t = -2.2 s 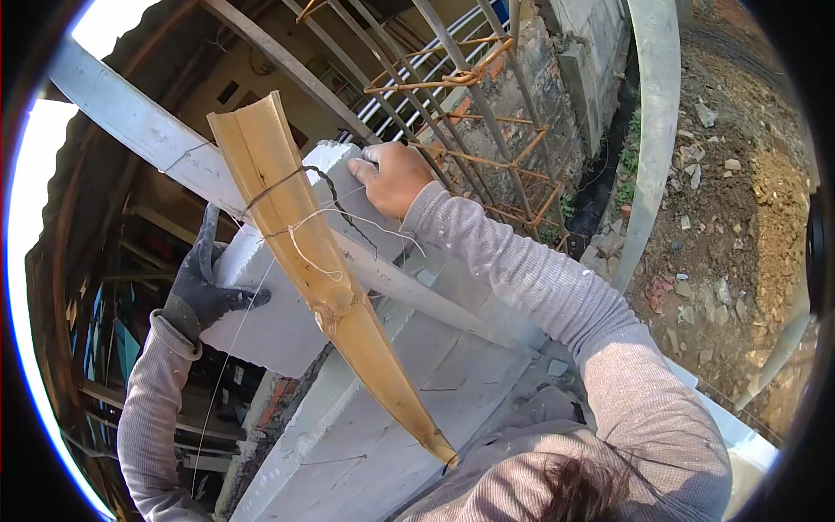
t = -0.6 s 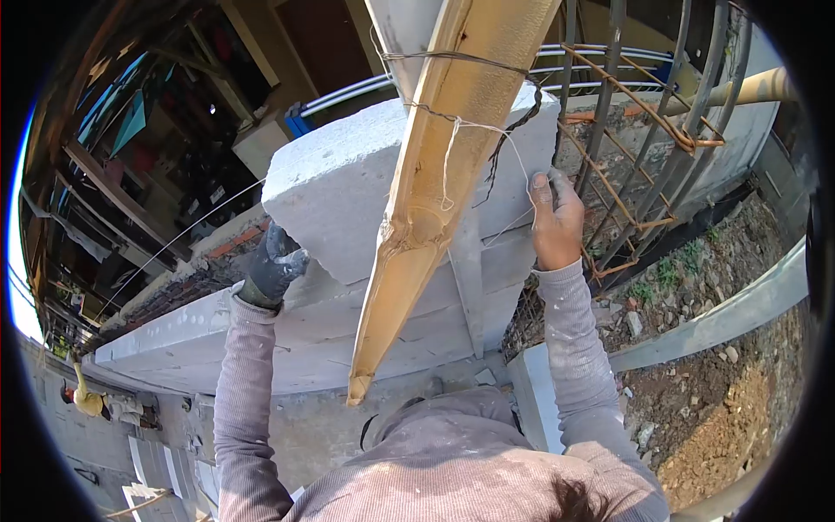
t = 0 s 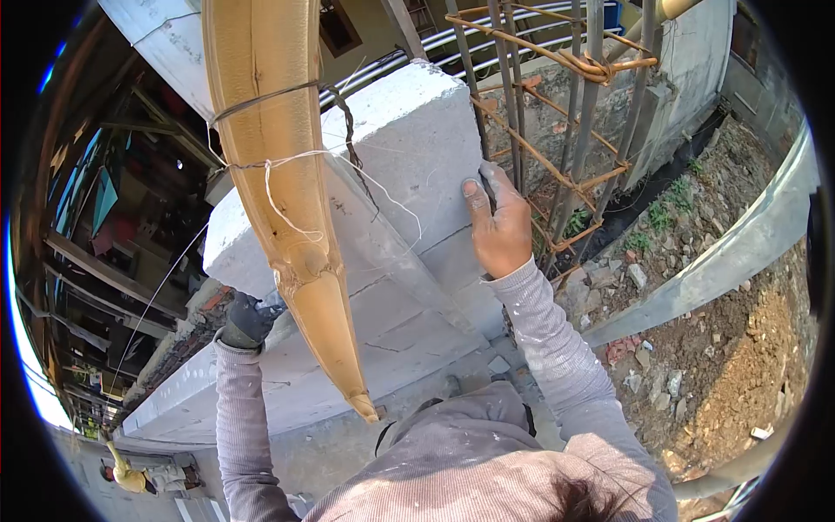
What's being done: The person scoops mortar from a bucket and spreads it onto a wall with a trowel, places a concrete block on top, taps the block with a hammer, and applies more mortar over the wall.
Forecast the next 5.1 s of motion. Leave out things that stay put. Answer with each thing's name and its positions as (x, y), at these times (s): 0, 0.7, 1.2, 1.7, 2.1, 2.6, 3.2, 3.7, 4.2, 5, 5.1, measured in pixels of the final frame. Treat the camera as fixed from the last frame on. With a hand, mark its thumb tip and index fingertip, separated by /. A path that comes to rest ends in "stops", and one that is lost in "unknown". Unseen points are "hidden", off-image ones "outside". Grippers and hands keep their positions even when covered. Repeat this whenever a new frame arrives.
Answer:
light gray concrete block: (359, 183) (370, 181) (368, 175) (366, 177) (364, 175) (347, 195) (289, 226) (292, 234) (287, 243) hidden hidden
left hand: (279, 296)/(271, 269) (269, 296)/(278, 276) (265, 294)/(267, 268) (249, 297)/(252, 279) (247, 304)/(251, 289) (290, 300)/(272, 281) (285, 306)/(248, 238) (291, 302)/(255, 241) (286, 301)/(236, 251) outside outside
right hand: (468, 180)/(482, 163) (498, 237)/(511, 187) (481, 208)/(489, 185) (486, 232)/(507, 193) (487, 211)/(495, 190) (480, 210)/(484, 197) (479, 210)/(480, 198) (476, 209)/(478, 199) (476, 218)/(482, 202) (352, 495)/(356, 478) (327, 508)/(329, 492)

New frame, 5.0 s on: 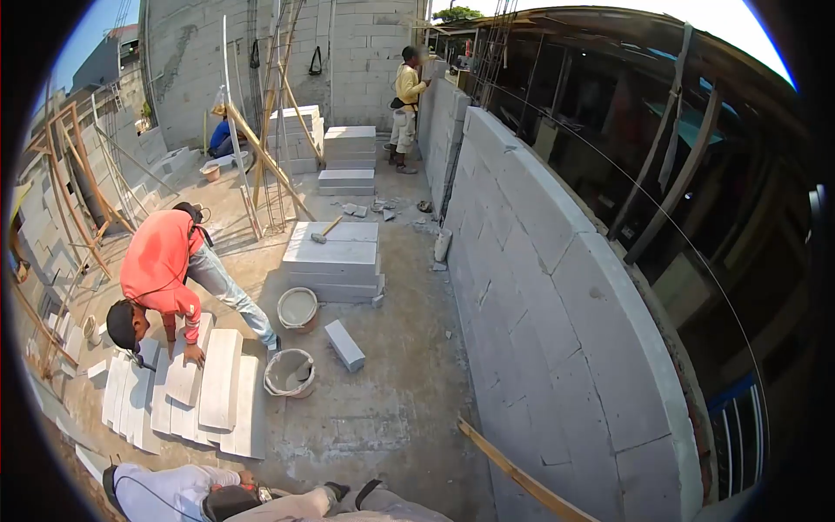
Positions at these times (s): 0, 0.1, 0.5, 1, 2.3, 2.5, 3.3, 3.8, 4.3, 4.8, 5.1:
wooden-handled hammer: (325, 231) (325, 231) (325, 231) (325, 231) (329, 241) (357, 242) (423, 337) (450, 471) hidden hidden hidden
left hand: (345, 459)/(340, 460) (338, 452)/(334, 453) (332, 416)/(332, 413) (345, 331)/(345, 331) (325, 243)/(321, 240) (348, 240)/(347, 241) (439, 315)/(441, 323) (479, 464)/(482, 475) outside/(718, 505) unknown
right hand: (457, 478)/(469, 476) (446, 447)/(459, 445) (418, 370)/(430, 373) (426, 290)/(433, 297) (403, 189)/(416, 193) (407, 186)/(420, 190) (408, 356)/(410, 368) (429, 451)/(413, 456) unknown

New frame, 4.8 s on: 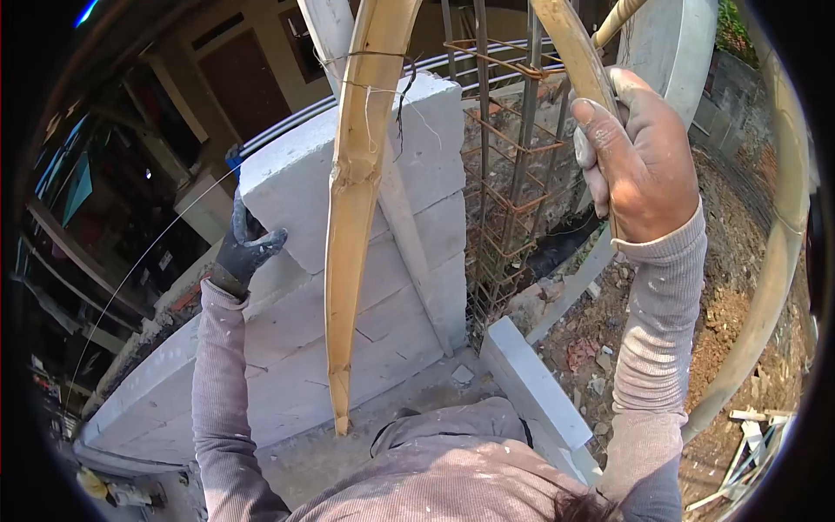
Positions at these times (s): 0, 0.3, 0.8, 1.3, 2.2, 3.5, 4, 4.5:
wooden-handled hammer: (577, 59) (524, 73) (555, 81) (450, 68) (489, 34) (488, 29) (506, 62) (510, 58)
left hand: (283, 232)/(256, 183) (298, 237)/(286, 197) (298, 232)/(286, 206) (299, 229)/(289, 201) (302, 234)/(282, 194) (303, 232)/(284, 188) (304, 238)/(262, 179) (296, 240)/(254, 174)
right hand: (583, 98)/(577, 96) (525, 73)/(543, 88) (466, 41)/(518, 84) (444, 51)/(521, 102) (488, 47)/(498, 63) (474, 43)/(480, 49) (487, 73)/(489, 63) (503, 132)/(506, 122)

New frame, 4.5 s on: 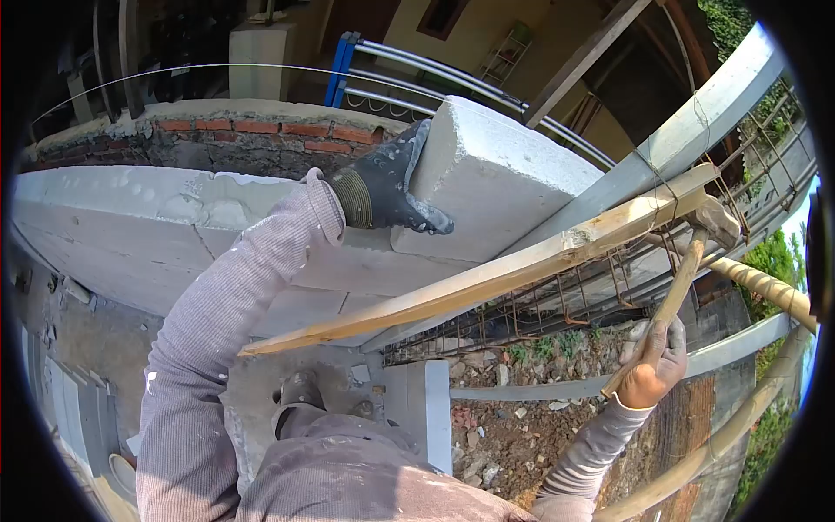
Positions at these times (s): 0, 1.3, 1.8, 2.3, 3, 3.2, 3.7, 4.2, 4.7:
wooden-handled hammer: (689, 268) (591, 114) (584, 139) (602, 170) (410, 486) (353, 461) (337, 420) (234, 448) outside
left hand: (448, 230)/(448, 115) (448, 214)/(437, 131) (451, 225)/(438, 127) (450, 225)/(439, 123) (234, 369)/(265, 321) (215, 369)/(205, 350) (229, 469)/(231, 469) (224, 473)/(225, 471) outside
right hand: (663, 317)/(661, 305) (593, 125)/(595, 158) (574, 149)/(584, 187) (582, 199)/(590, 238) (369, 436)/(376, 440) (331, 470)/(344, 473) (330, 450)/(339, 444) (224, 486)/(223, 471) (207, 473)/(208, 467)

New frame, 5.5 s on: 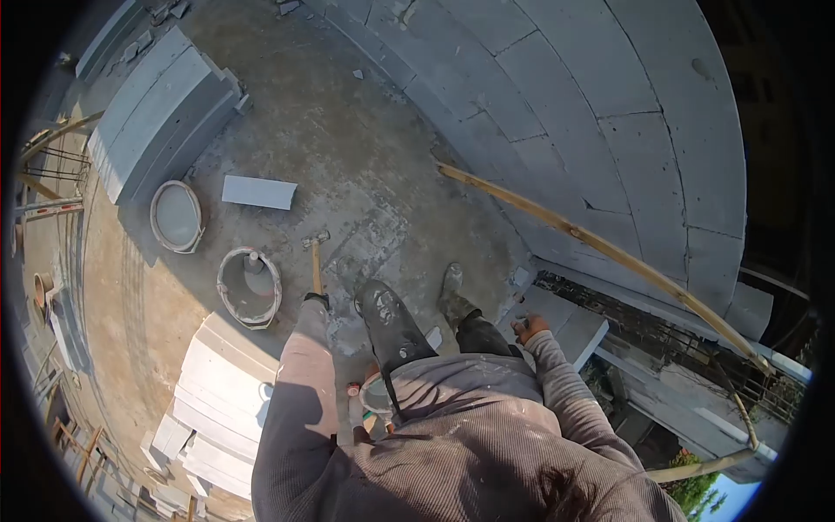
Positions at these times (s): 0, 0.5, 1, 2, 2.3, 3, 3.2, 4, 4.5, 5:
metal trowel: (256, 271) (255, 269) (255, 283) (603, 313) (645, 341) (689, 333) (691, 331) (688, 311) (709, 334) (692, 300)
left hand: (332, 273)/(334, 278) (249, 258)/(264, 258) (257, 272)/(260, 270) (625, 325)/(629, 324) (633, 254)/(634, 244) (569, 189)/(558, 175) (576, 193)/(564, 184) (564, 190)/(554, 180) (506, 170)/(502, 166) (491, 133)/(482, 130)
right hand: (511, 320)/(518, 316) (494, 368)/(498, 369) (478, 364)/(490, 365) (606, 330)/(602, 327) (649, 337)/(642, 334) (680, 308)/(678, 319) (681, 311)/(681, 317) (688, 322)/(684, 317) (711, 323)/(708, 329) (689, 286)/(694, 297)

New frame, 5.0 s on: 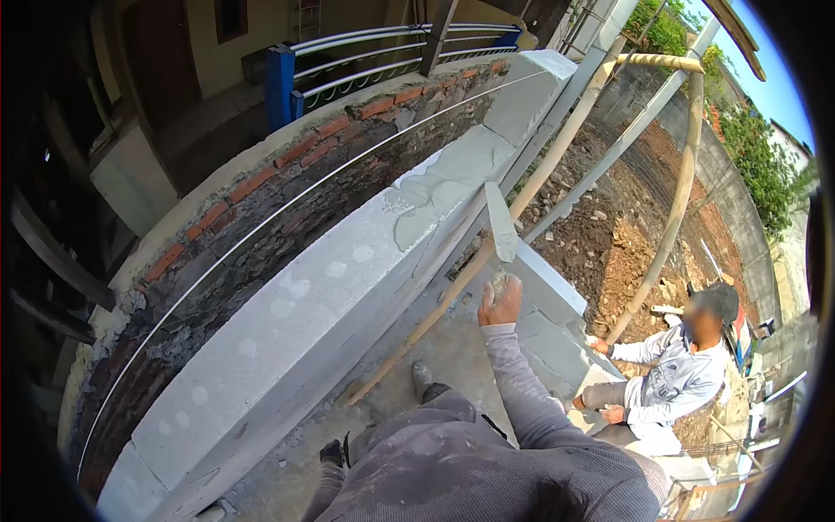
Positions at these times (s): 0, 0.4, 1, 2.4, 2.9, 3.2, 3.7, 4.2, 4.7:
metal trowel: (501, 232) (491, 299) (408, 411) outside hidden outside hidden hidden hidden
left hand: (342, 439)/(340, 442) (336, 449)/(341, 453) (455, 497)/(461, 496) outside outside outside outside outside outside
right hand: (488, 284)/(503, 274) (467, 354)/(473, 352) (441, 403)/(434, 394) outside unknown

